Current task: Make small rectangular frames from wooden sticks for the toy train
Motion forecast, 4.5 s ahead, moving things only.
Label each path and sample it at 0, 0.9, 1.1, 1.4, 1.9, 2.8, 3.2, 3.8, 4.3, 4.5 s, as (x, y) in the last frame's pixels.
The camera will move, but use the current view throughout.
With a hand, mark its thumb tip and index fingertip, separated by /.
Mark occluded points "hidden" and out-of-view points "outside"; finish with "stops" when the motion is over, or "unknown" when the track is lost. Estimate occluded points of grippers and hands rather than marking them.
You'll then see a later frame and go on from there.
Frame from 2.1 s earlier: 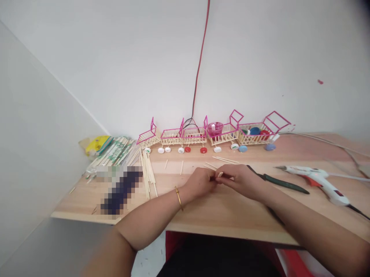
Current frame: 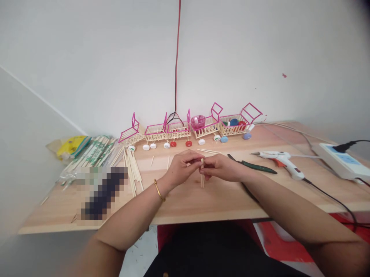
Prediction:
small bunch of wooden sticks: (202, 172) (201, 159) (201, 161) (201, 161) (201, 163) (199, 161) (197, 160) (202, 165) (197, 166) (198, 168)
left hand: (203, 163)/(206, 159) (197, 158)/(198, 155) (199, 161)/(200, 158) (201, 161)/(201, 160) (202, 162)/(201, 163) (202, 160)/(204, 159) (199, 156)/(202, 153) (205, 162)/(206, 159) (201, 159)/(201, 158) (205, 162)/(206, 162)
right hand: (201, 173)/(203, 176) (201, 163)/(203, 167) (200, 165)/(203, 169) (199, 166)/(202, 170) (200, 169)/(201, 173) (197, 169)/(198, 173) (199, 169)/(202, 173) (204, 175)/(205, 171) (250, 182)/(246, 164) (251, 178)/(240, 156)

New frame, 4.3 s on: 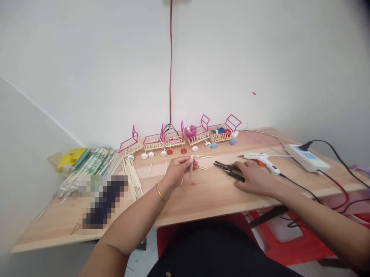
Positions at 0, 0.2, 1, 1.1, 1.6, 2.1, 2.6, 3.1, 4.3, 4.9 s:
green-handled cutting pliers: (231, 170) (233, 163) (206, 164) (206, 165) (207, 162) (209, 165) (210, 168) (228, 164) stops
small bunch of wooden sticks: (191, 167) (193, 169) (194, 167) (194, 167) (195, 163) (195, 167) (197, 172) (180, 159) (189, 161) (192, 163)
left hand: (195, 160)/(195, 161) (198, 163)/(199, 164) (198, 165)/(202, 168) (198, 165)/(201, 171) (196, 163)/(197, 170) (199, 166)/(198, 172) (203, 170)/(202, 176) (180, 151)/(178, 151) (190, 157)/(189, 154) (194, 162)/(193, 158)
right hand: (238, 180)/(233, 165) (237, 175)/(227, 158) (217, 177)/(205, 159) (215, 176)/(204, 160) (213, 173)/(205, 165) (216, 175)/(206, 162) (216, 178)/(208, 171) (223, 168)/(232, 165) (194, 167)/(195, 171) (194, 169)/(194, 174)

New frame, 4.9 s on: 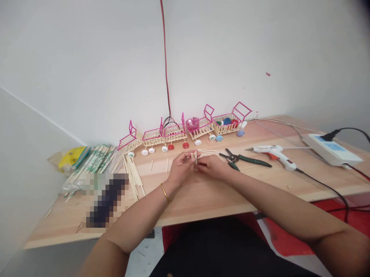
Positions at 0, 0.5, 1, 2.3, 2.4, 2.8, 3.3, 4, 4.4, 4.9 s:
green-handled cutting pliers: (238, 159) (238, 159) (238, 159) (238, 159) (238, 159) (238, 159) (238, 159) (238, 166) (235, 161) (218, 165)
small bunch of wooden sticks: (195, 160) (195, 160) (195, 160) (197, 162) (197, 161) (197, 161) (195, 162) (198, 167) (199, 169) (204, 169)
left hand: (196, 159)/(196, 155) (197, 160)/(198, 153) (198, 161)/(202, 156) (200, 161)/(204, 159) (200, 161)/(204, 159) (200, 162)/(204, 160) (200, 163)/(204, 162) (203, 164)/(205, 166) (204, 167)/(207, 168) (205, 170)/(210, 172)
right hand: (197, 167)/(197, 171) (195, 167)/(197, 172) (194, 168)/(194, 172) (196, 171)/(198, 176) (196, 171)/(198, 176) (203, 157)/(200, 151) (194, 159)/(194, 161) (244, 176)/(242, 160) (239, 175)/(229, 154) (233, 178)/(216, 156)

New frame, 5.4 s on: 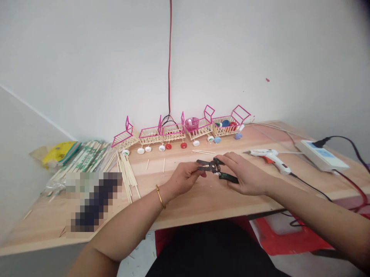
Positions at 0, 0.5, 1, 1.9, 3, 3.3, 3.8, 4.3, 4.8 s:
green-handled cutting pliers: (218, 168) (218, 167) (221, 169) (218, 170) (227, 158) (238, 165) (240, 161) stops
small bunch of wooden sticks: (201, 172) (202, 170) (204, 170) (201, 170) (201, 165) (191, 164) (182, 158) (187, 159) (190, 156)
left hand: (204, 172)/(207, 176) (204, 169)/(204, 176) (207, 172)/(206, 178) (204, 170)/(205, 177) (204, 167)/(206, 168) (194, 159)/(193, 154) (185, 152)/(183, 147) (192, 157)/(192, 154) (187, 152)/(188, 149)
right hand: (226, 179)/(214, 160) (224, 177)/(215, 164) (230, 177)/(219, 156) (231, 185)/(213, 161) (233, 173)/(225, 156) (235, 172)/(238, 157) (175, 244)/(168, 247) (191, 164)/(188, 165) (196, 163)/(196, 165)

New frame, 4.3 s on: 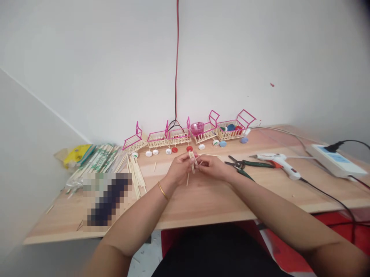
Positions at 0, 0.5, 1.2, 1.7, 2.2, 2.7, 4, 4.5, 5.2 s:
small bunch of wooden sticks: (193, 161) (195, 158) (195, 161) (201, 157) (207, 153) (199, 162) (203, 157) hidden hidden
short wooden stick: (188, 179) (188, 179) (188, 179) (188, 179) (188, 179) (188, 179) (188, 179) (190, 177) (192, 172)
long wooden stick: hidden hidden hidden hidden hidden hidden (203, 157) (201, 161) (202, 176)
left hand: (197, 159)/(198, 156) (193, 154)/(194, 151) (199, 158)/(200, 154) (198, 159)/(197, 150) (190, 156)/(190, 151) (194, 157)/(195, 150) (185, 161)/(182, 165) (189, 176)/(187, 179) (191, 174)/(190, 178)
right hand: (197, 166)/(194, 167) (201, 164)/(202, 167) (198, 169)/(196, 171) (203, 163)/(201, 164) (211, 158)/(208, 158) (203, 167)/(197, 169) (209, 161)/(208, 162) (209, 165)/(208, 166) (213, 176)/(210, 178)

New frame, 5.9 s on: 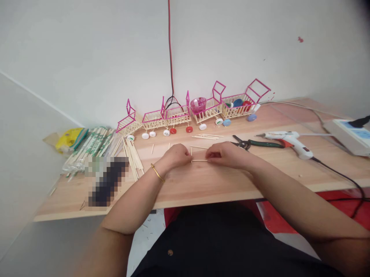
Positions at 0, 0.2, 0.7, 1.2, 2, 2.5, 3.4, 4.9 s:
long wooden stick: (201, 148) (201, 148) (201, 148) (201, 148) (201, 148) (204, 143) (204, 154) (208, 153)
left hand: (190, 158)/(187, 163) (189, 159)/(188, 164) (190, 159)/(188, 164) (190, 159)/(188, 164) (190, 159)/(188, 162) (190, 160)/(187, 165) (190, 155)/(189, 160) (190, 137)/(181, 149)
right hand: (211, 160)/(209, 160) (209, 160)/(206, 162) (210, 161)/(206, 163) (210, 161)/(206, 164) (209, 160)/(207, 161) (211, 144)/(210, 147) (213, 154)/(211, 156) (230, 135)/(226, 138)

